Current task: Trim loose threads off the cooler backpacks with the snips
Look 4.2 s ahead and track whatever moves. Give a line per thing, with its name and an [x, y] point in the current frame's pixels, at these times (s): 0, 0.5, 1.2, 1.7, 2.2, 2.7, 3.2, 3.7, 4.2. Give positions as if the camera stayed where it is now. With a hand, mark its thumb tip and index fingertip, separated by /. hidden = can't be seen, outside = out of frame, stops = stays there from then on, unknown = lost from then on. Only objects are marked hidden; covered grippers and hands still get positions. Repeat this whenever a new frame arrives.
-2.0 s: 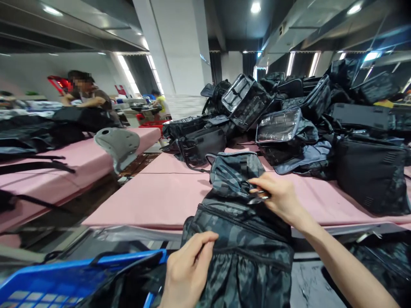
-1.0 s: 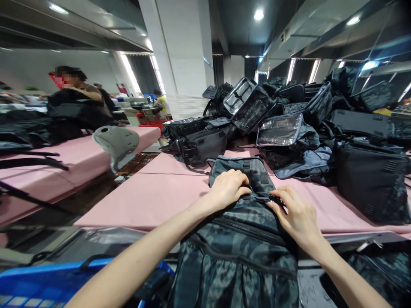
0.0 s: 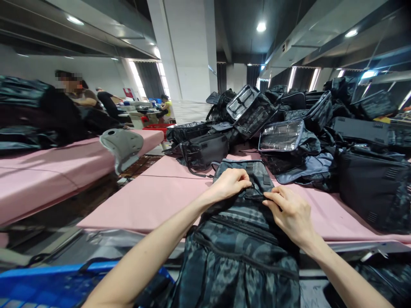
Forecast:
thread snips: [263, 198] [254, 198] [261, 197] [255, 190] [260, 194] [260, 193] [256, 194] [252, 193] [260, 200]
left hand: [251, 182]/[247, 186] [250, 181]/[246, 184] [249, 182]/[244, 185] [248, 181]/[244, 184] [247, 181]/[243, 184] [247, 181]/[243, 184] [247, 181]/[243, 184] [248, 180]/[243, 184] [234, 200]/[241, 200]
right hand: [267, 198]/[264, 195] [257, 199]/[253, 198] [265, 197]/[262, 196] [259, 190]/[257, 189] [263, 194]/[261, 191] [263, 194]/[262, 193] [259, 194]/[256, 190] [254, 193]/[254, 193] [261, 195]/[254, 200]

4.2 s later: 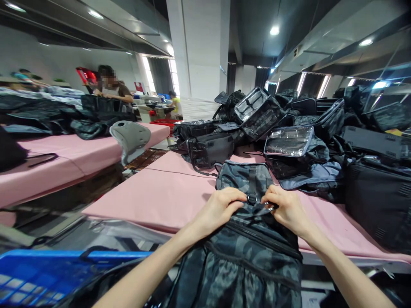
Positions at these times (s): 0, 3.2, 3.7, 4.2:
camouflage cooler backpack: [244, 240] outside stops
right hand: [270, 201]/[262, 205] [256, 200]/[259, 201] unknown

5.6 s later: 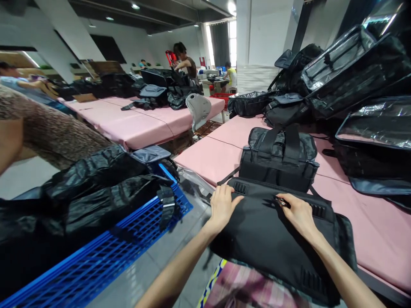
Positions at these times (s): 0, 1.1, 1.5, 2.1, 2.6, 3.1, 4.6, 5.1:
thread snips: [281, 202] [257, 187] [252, 187] [242, 184] [308, 187] [368, 256] [379, 260] [386, 248]
camouflage cooler backpack: [279, 210] [274, 203] [275, 200] [283, 200] [295, 210] [301, 223] [311, 240] [299, 222]
left hand: [239, 195]/[234, 193] [236, 195]/[232, 194] [233, 194]/[235, 197] [238, 186]/[235, 187] [208, 189]/[207, 186] [230, 201]/[228, 206] [233, 197]/[230, 194] [172, 164]/[171, 165]
right hand: [285, 203]/[276, 197] [254, 187]/[255, 184] [251, 186]/[251, 184] [247, 184]/[247, 184] [302, 192]/[303, 185] [354, 246]/[344, 245] [367, 247]/[365, 243] unknown

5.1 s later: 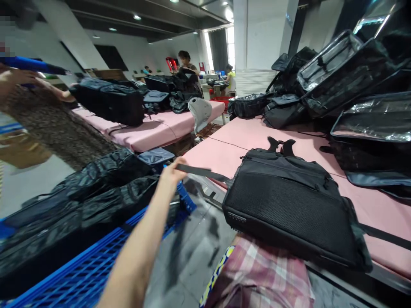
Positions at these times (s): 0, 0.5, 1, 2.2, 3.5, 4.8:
thread snips: [364, 218] [366, 199] [358, 215] [354, 224] [331, 206] [319, 201]
camouflage cooler backpack: [292, 201] [294, 195] [293, 194] [295, 194] [292, 194] [289, 192]
left hand: [180, 160]/[179, 159] [267, 171]/[264, 176] [326, 205]/[318, 213] [334, 210]/[324, 219] [327, 209]/[317, 216] [306, 197]/[303, 206]

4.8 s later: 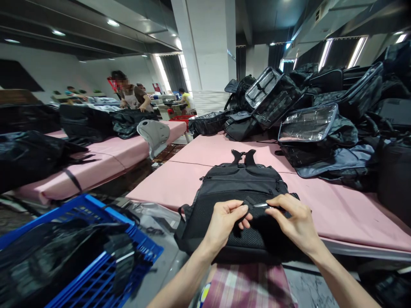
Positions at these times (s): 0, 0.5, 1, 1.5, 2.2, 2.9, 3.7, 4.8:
thread snips: [263, 206] [266, 207] [274, 206] [282, 206] [279, 216] [309, 211] [315, 178] [323, 223]
camouflage cooler backpack: [238, 205] [239, 207] [240, 206] [241, 206] [245, 207] [242, 211] [253, 211] [263, 221]
left hand: [251, 207]/[251, 215] [251, 207]/[250, 217] [252, 211]/[251, 220] [254, 207]/[255, 207] [257, 211]/[259, 208] [251, 203]/[249, 197] [198, 183]/[194, 192] [309, 208]/[307, 213]
right hand: [269, 208]/[268, 206] [270, 209]/[269, 206] [266, 213]/[264, 207] [271, 210]/[272, 197] [273, 215]/[270, 209] [300, 211]/[298, 215] [308, 176]/[306, 179] [329, 228]/[327, 224]

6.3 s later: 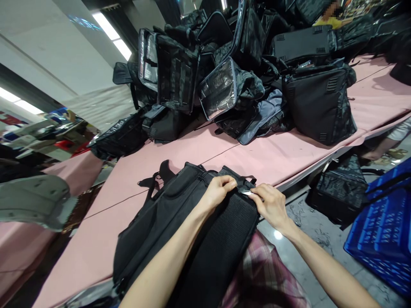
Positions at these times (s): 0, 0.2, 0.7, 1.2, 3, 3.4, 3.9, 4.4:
thread snips: [249, 193] [273, 192] [264, 200] [262, 199] [239, 157] [254, 140] [257, 168] [254, 163]
camouflage cooler backpack: [189, 235] [188, 235] [193, 231] [193, 232] [148, 193] [167, 181] [164, 189] [160, 193]
left hand: [238, 184]/[235, 192] [248, 190]/[249, 189] [249, 191]/[247, 194] [251, 191]/[249, 195] [167, 220]/[164, 194] [197, 162]/[200, 162] [195, 160]/[194, 174] [197, 160]/[186, 174]
right hand: [253, 192]/[251, 192] [269, 192]/[268, 190] [261, 201]/[258, 199] [259, 200]/[256, 199] [212, 168]/[218, 166] [238, 144]/[241, 137] [253, 171]/[255, 164] [248, 163]/[249, 161]

